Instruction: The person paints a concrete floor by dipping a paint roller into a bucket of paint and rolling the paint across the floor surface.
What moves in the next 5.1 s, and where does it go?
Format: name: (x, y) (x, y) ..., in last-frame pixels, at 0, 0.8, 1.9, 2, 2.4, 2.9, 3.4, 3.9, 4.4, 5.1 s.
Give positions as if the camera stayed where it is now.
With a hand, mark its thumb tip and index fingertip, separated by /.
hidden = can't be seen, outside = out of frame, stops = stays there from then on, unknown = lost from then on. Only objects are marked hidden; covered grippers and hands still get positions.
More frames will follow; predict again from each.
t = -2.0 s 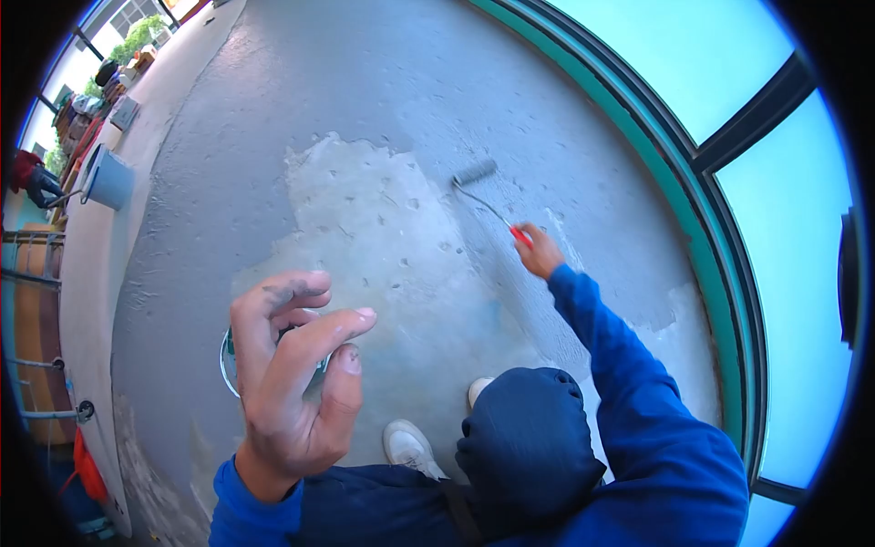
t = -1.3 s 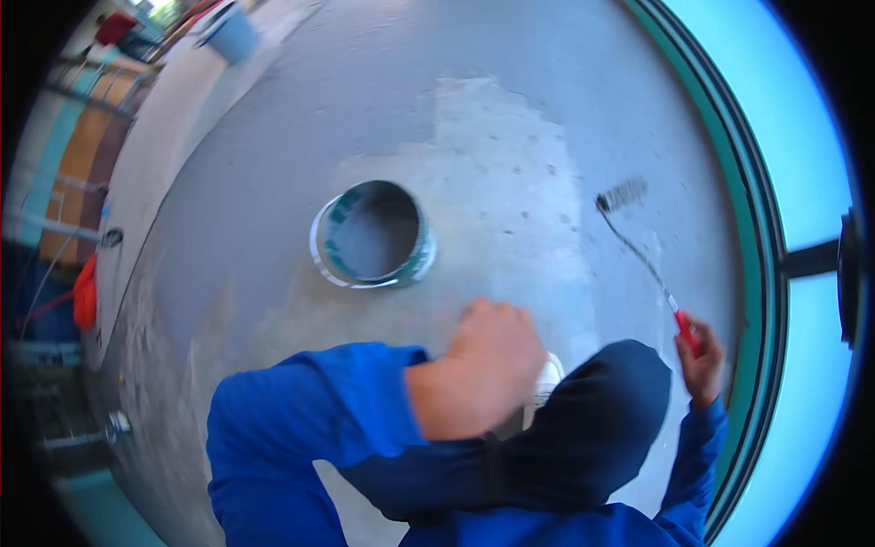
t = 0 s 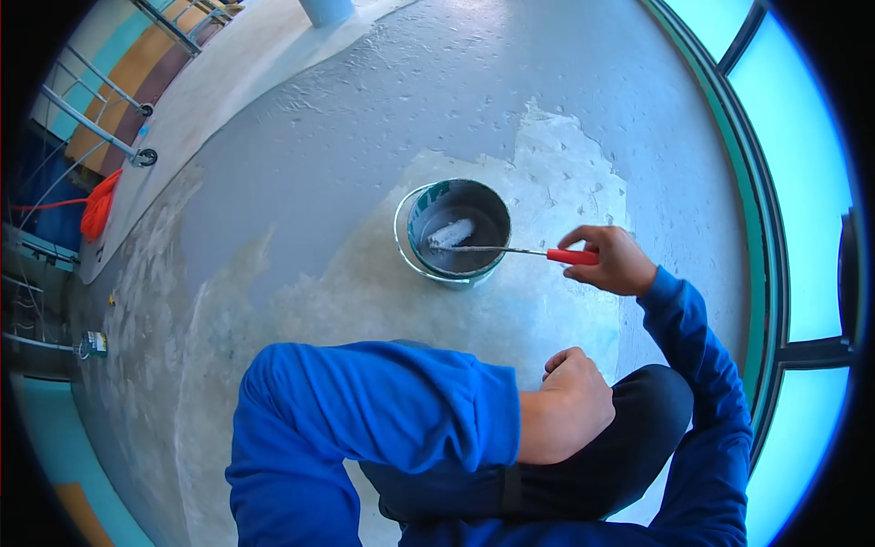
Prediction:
small paint roller with red handle: (503, 249) (507, 242) (509, 245) (509, 244) (511, 244) (525, 223) (519, 234) (509, 236) stops
left hand: (557, 412)/(561, 403) (570, 402)/(570, 393) (554, 382)/(567, 372) (554, 382)/(566, 373) (560, 380)/(566, 373) (569, 386)/(579, 378) (583, 382)/(593, 374) (586, 368)/(591, 362) stops
right hand: (571, 273)/(568, 250) (564, 292)/(560, 285) (558, 298)/(562, 287) (558, 298)/(562, 287) (560, 296)/(562, 289) (571, 268)/(572, 275) (561, 284)/(561, 293) (561, 278)/(553, 297) stops

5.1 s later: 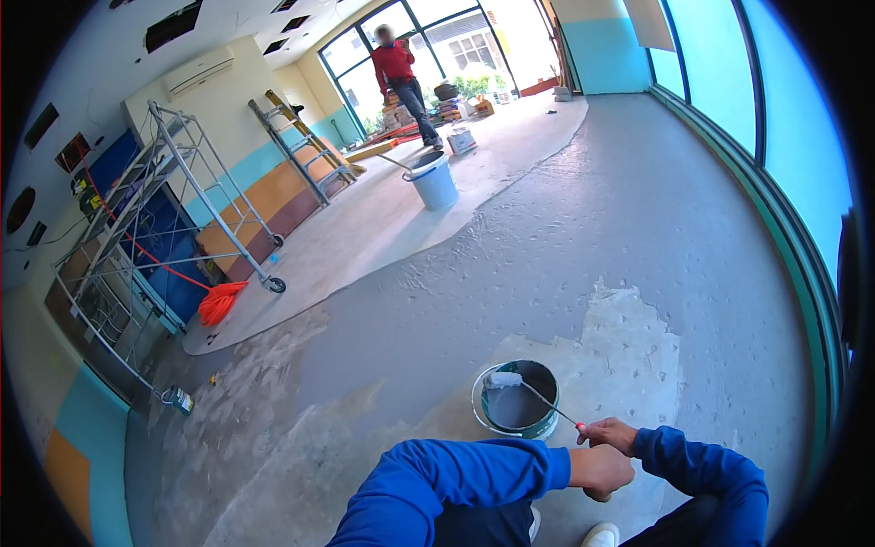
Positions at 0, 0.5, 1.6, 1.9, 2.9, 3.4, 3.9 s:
left hand: (593, 491)/(595, 486) (593, 491)/(596, 486) (598, 486)/(605, 483) (607, 487)/(607, 484) stops

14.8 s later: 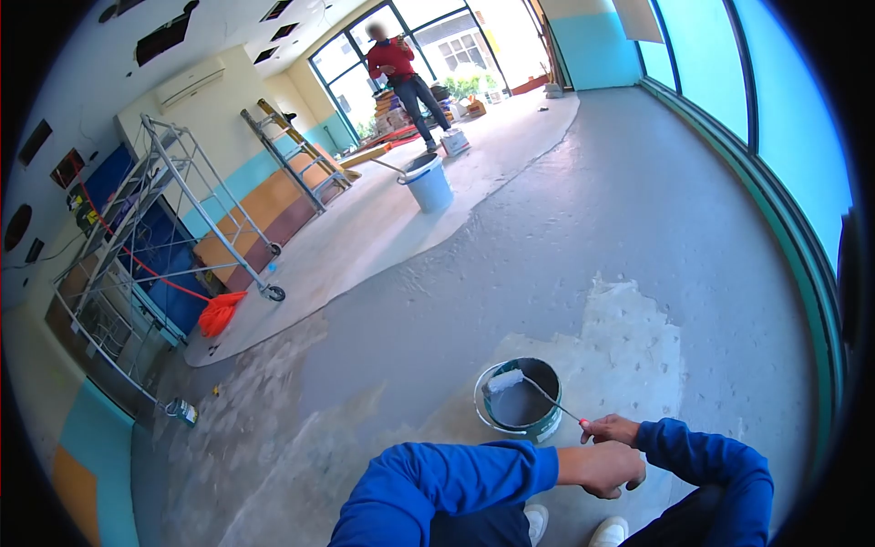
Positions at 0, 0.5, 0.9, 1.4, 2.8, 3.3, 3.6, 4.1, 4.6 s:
small paint roller with red handle: (547, 395) (548, 392) (554, 395) (718, 473) (737, 544) (761, 473) (769, 426) hidden (755, 414)
left hand: (610, 492)/(624, 485) (614, 485)/(620, 480) (612, 482)/(612, 478) (626, 487)/(637, 480) (640, 472)/(646, 466) (641, 468)/(645, 462) stops
right hand: (583, 424)/(584, 443) (583, 421)/(584, 444) (588, 414)/(584, 437) (720, 520)/(702, 535) unknown

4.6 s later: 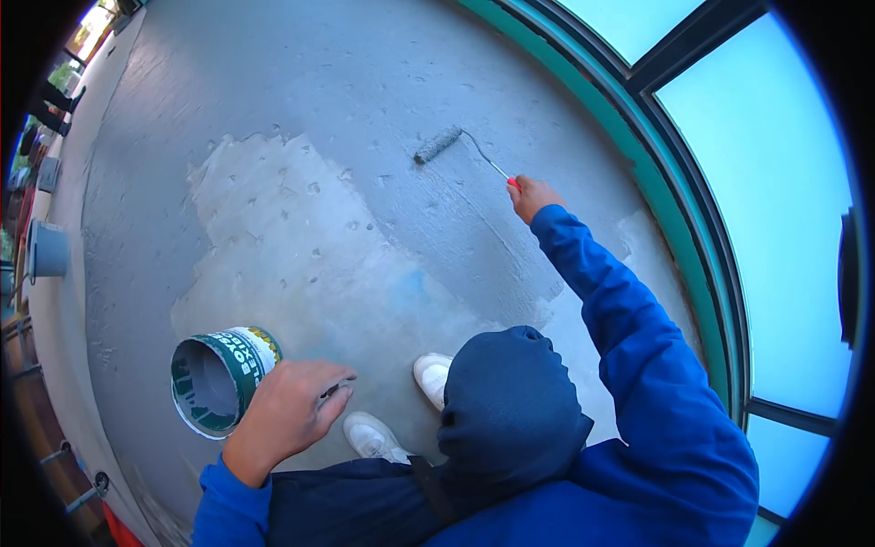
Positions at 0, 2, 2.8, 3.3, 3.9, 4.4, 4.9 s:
small paint roller with red handle: (480, 150) (569, 246) (501, 172) (551, 261) (439, 133) (607, 308) (530, 174)
left hand: (346, 394)/(348, 380) (347, 391)/(350, 374) (339, 390)/(340, 372) (342, 393)/(345, 372) (345, 408)/(344, 389) (364, 402)/(365, 385) (356, 395)/(355, 381)
right hand: (512, 189)/(521, 193) (595, 291)/(594, 279) (535, 210)/(534, 199) (575, 309)/(575, 298) (475, 170)/(482, 174) (630, 357)/(632, 351) (560, 219)/(561, 217)

